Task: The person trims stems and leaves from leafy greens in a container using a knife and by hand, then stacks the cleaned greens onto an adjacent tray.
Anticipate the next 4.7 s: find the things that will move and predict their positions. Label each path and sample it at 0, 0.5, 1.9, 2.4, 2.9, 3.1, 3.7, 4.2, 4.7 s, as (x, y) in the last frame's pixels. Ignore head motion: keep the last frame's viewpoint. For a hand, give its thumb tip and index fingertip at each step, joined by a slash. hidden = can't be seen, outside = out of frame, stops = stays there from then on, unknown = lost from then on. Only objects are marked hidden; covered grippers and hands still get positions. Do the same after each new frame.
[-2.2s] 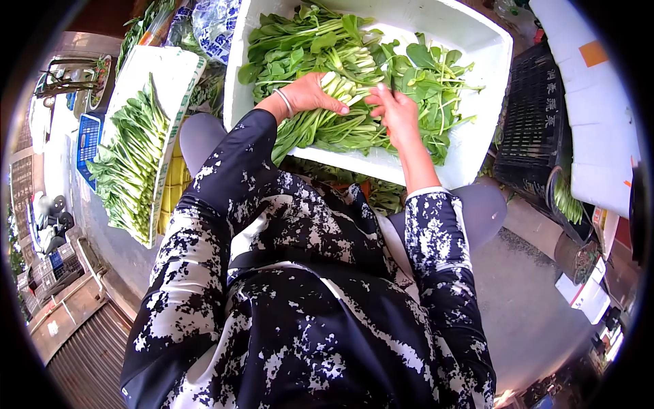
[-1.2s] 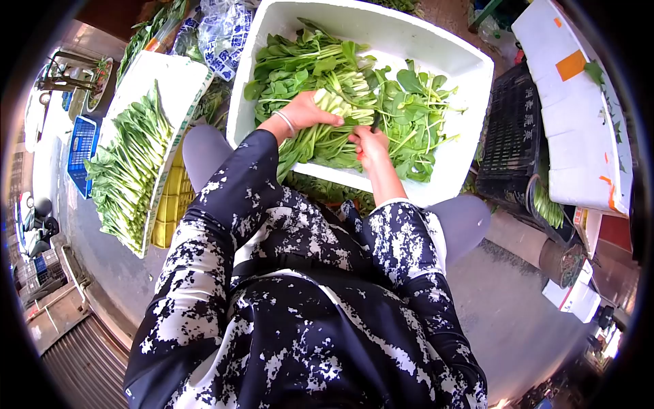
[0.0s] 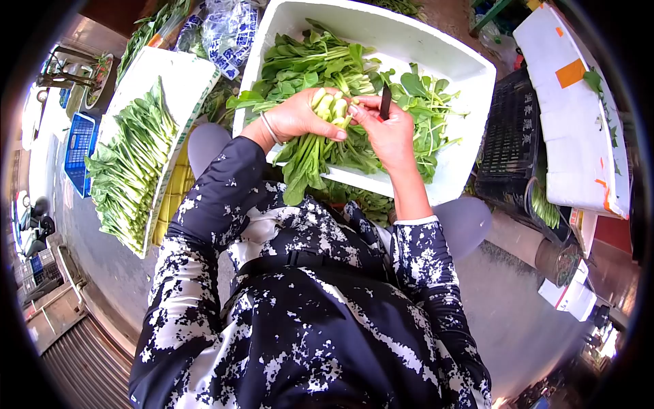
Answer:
small knife with dark blade and orange handle: (385, 103) (360, 105) (420, 133) (401, 134) (374, 136) (381, 134) (399, 129) (396, 182) (368, 154)
thick bunch of leafy greens: (312, 138) (313, 138) (262, 111) (318, 159) (316, 159) (314, 159) (309, 147) (145, 61) (159, 101)
left hand: (344, 136)/(350, 112) (345, 132)/(348, 110) (282, 83)/(297, 49) (352, 162)/(358, 133) (352, 160)/(356, 129) (347, 165)/(357, 136) (327, 150)/(331, 118) (171, 61)/(167, 46) (180, 140)/(174, 101)
right hand: (354, 106)/(354, 100) (360, 112)/(357, 96) (396, 134)/(399, 128) (375, 136)/(370, 127) (379, 145)/(373, 127) (396, 143)/(387, 131) (409, 112)/(398, 103) (398, 159)/(389, 160) (366, 144)/(361, 143)

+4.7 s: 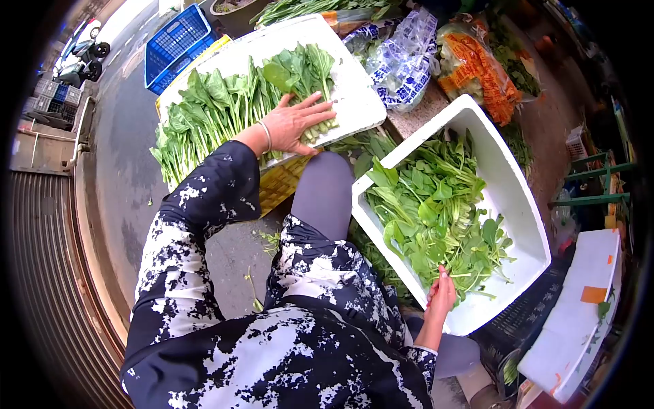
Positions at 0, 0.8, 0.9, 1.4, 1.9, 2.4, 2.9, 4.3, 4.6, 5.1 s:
small knife with dark blade and orange handle: (440, 280) (431, 278) (428, 276) (456, 276) (456, 261) (476, 271) (484, 276) (486, 266) (486, 298) (474, 299)
thick bunch of leafy greens: (310, 90) (333, 84) stops
bunch of pale-stemmed leafy greens: hidden hidden hidden hidden hidden (438, 234) (452, 280) (449, 262) (454, 280) (444, 293)
left hand: (313, 154)/(336, 114) (307, 96)/(295, 94) (312, 99)/(299, 94) (294, 93)/(288, 99) (415, 214)/(420, 210) (441, 244)/(441, 233) (477, 277)/(474, 273) (460, 265)/(475, 257) (470, 292)/(474, 281) (470, 295)/(468, 290)
right hand: (445, 274)/(441, 268) (429, 270)/(429, 264) (426, 267)/(426, 260) (446, 275)/(448, 270) (450, 257)/(450, 262) (482, 271)/(476, 261) (485, 285)/(485, 266) (474, 268)/(480, 259) (487, 302)/(488, 288) (475, 307)/(479, 289)

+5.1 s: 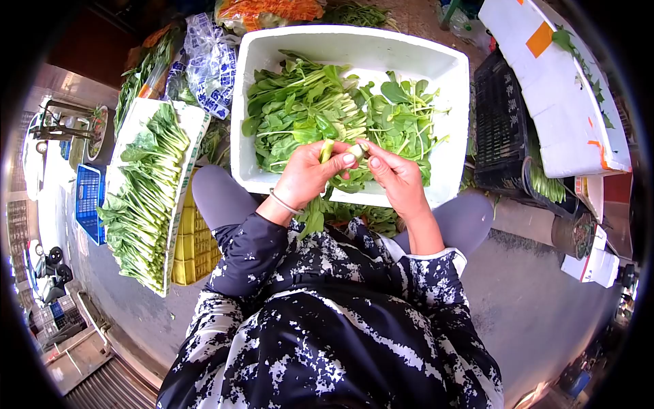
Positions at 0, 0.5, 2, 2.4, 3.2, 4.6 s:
small knife with dark blade and orange handle: (364, 153) (425, 96) (382, 140) (389, 138) (439, 146) hidden
bunch of pale-stemmed leafy greens: (323, 179) (273, 163) (333, 140) (349, 144) (347, 164) (358, 154)
left hand: (351, 155)/(354, 153) (281, 138)/(287, 133) (359, 150)/(351, 135) (378, 150)/(371, 131) (345, 107)/(357, 109) (392, 139)/(382, 132)
right hand: (369, 160)/(364, 141) (406, 95)/(428, 88) (385, 140)/(373, 126) (393, 145)/(384, 130) (425, 146)/(425, 135) (413, 132)/(414, 115)

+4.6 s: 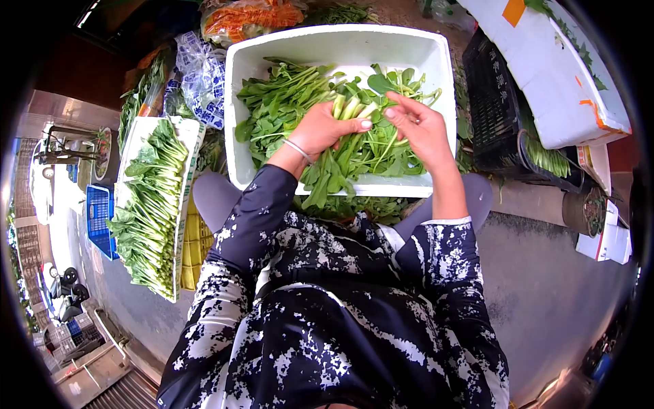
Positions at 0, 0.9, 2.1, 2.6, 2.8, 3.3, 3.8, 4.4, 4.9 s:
small knife with dark blade and orange handle: hidden hidden hidden (346, 142) (341, 126) (374, 113) (343, 87) (313, 65) (304, 83)
bunch of pale-stemmed leafy greens: (337, 143) (292, 160) (257, 136) (296, 144) (302, 146) (297, 150) (250, 140) (247, 149) (235, 120)
left hand: (368, 124)/(359, 119) (313, 146)/(314, 143) (265, 131)/(264, 122) (318, 131)/(316, 123) (327, 135)/(326, 127) (323, 137)/(325, 132) (265, 125)/(265, 123) (263, 130)/(263, 122) (249, 115)/(238, 109)
right hand: (386, 113)/(389, 98) (355, 87)/(352, 91) (311, 92)/(311, 86) (340, 117)/(328, 114) (341, 123)/(331, 111) (374, 109)/(366, 109) (311, 69)/(316, 76) (299, 78)/(302, 72) (283, 94)/(282, 81)

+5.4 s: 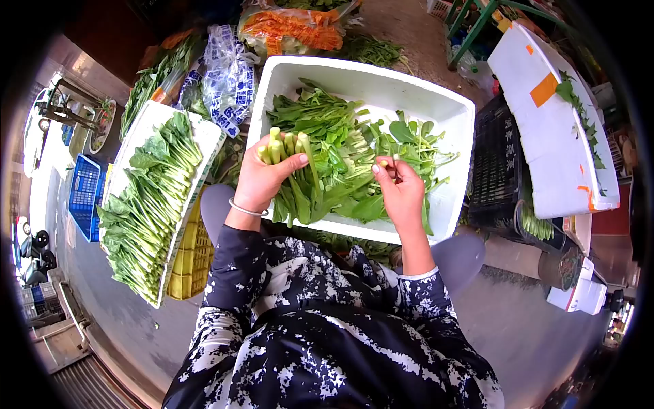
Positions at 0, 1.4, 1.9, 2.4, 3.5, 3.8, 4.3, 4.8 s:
small knife with dark blade and orange handle: (394, 171) (409, 194) (417, 200) (426, 206) (418, 206) (429, 190) (404, 161) (384, 178)
bunch of pale-stemmed leafy greens: (291, 172) (366, 194) (366, 198) (369, 221) (361, 248) (372, 226) (264, 150) (156, 183)
left hand: (306, 157)/(299, 143) (392, 196)/(390, 184) (391, 199)/(388, 188) (403, 219)/(404, 197) (395, 241)/(408, 227) (389, 235)/(393, 182) (275, 157)/(283, 137) (141, 201)/(162, 167)
right hand: (376, 167)/(379, 160) (405, 203)/(405, 181) (410, 202)/(400, 187) (412, 207)/(416, 181) (394, 203)/(389, 200) (405, 180)/(404, 177) (376, 150)/(384, 128) (362, 174)/(362, 168)

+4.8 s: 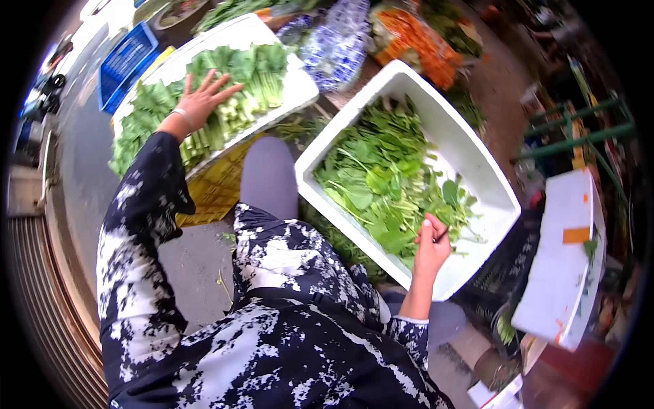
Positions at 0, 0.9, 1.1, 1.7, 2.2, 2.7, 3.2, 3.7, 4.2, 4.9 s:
small knife with dark blade and orange handle: (441, 235) (426, 162) (437, 176) (468, 220) (489, 256) (464, 227) (467, 225) (471, 233) (484, 232) (474, 222)
bunch of pale-stemmed leafy greens: (218, 97) (224, 85) stops
small bunch of green stalks: hidden hidden hidden hidden hidden hidden (439, 161) (464, 216) (468, 213) (419, 142)
left hand: (194, 106)/(239, 86) (295, 156)/(299, 134) (296, 157)/(301, 138) unknown
right hand: (427, 221)/(428, 215) (412, 160)/(415, 163) (412, 164)/(414, 166) unknown

